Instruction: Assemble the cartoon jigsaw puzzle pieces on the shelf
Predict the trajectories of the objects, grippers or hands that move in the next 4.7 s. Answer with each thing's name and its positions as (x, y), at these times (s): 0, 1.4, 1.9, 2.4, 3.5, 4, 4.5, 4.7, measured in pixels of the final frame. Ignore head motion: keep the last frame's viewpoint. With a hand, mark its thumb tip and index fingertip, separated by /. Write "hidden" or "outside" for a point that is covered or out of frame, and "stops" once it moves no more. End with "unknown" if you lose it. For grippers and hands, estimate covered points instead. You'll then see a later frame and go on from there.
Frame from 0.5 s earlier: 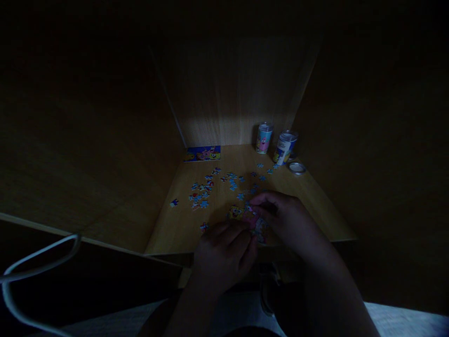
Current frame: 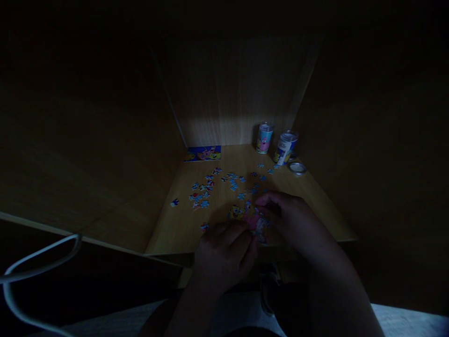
small blue jigsaw piece: (255, 207) (256, 196) (257, 196) (256, 198) (248, 207) (248, 205) (248, 206) (251, 210)
right hand: (262, 209)/(256, 210) (265, 197)/(261, 200) (266, 198)/(261, 201) (263, 199)/(259, 201) (254, 208)/(251, 210) (257, 206)/(249, 205) (255, 208)/(250, 207) (254, 209)/(250, 208)

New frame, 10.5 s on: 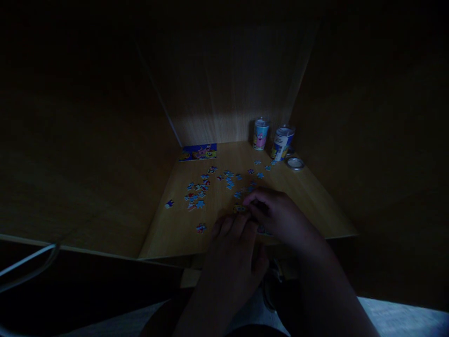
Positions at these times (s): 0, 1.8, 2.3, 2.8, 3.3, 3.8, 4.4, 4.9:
small blue jigsaw piece: hidden (251, 203) (251, 203) (249, 203) (250, 203) (250, 202) (244, 210) (246, 209)
partly assembled cartoon jigsaw section: (253, 218) (253, 218) (253, 218) (253, 218) (245, 215) (244, 215) (246, 216) (246, 220)
right hand: (250, 206)/(244, 209) (255, 201)/(251, 202) (256, 201)/(251, 203) (257, 199)/(250, 203) (256, 198)/(251, 203) (255, 199)/(251, 202) (246, 204)/(245, 207) (248, 203)/(246, 206)

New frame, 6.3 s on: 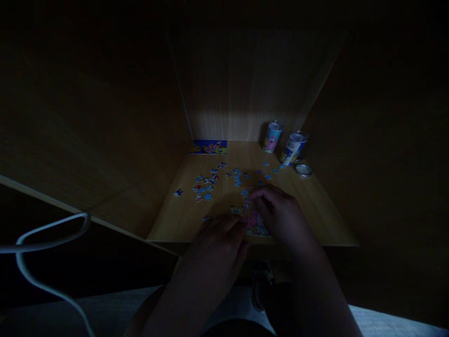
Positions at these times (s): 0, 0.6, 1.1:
right hand: (258, 199)/(250, 200) (251, 220)/(247, 223) (250, 222)/(248, 224)

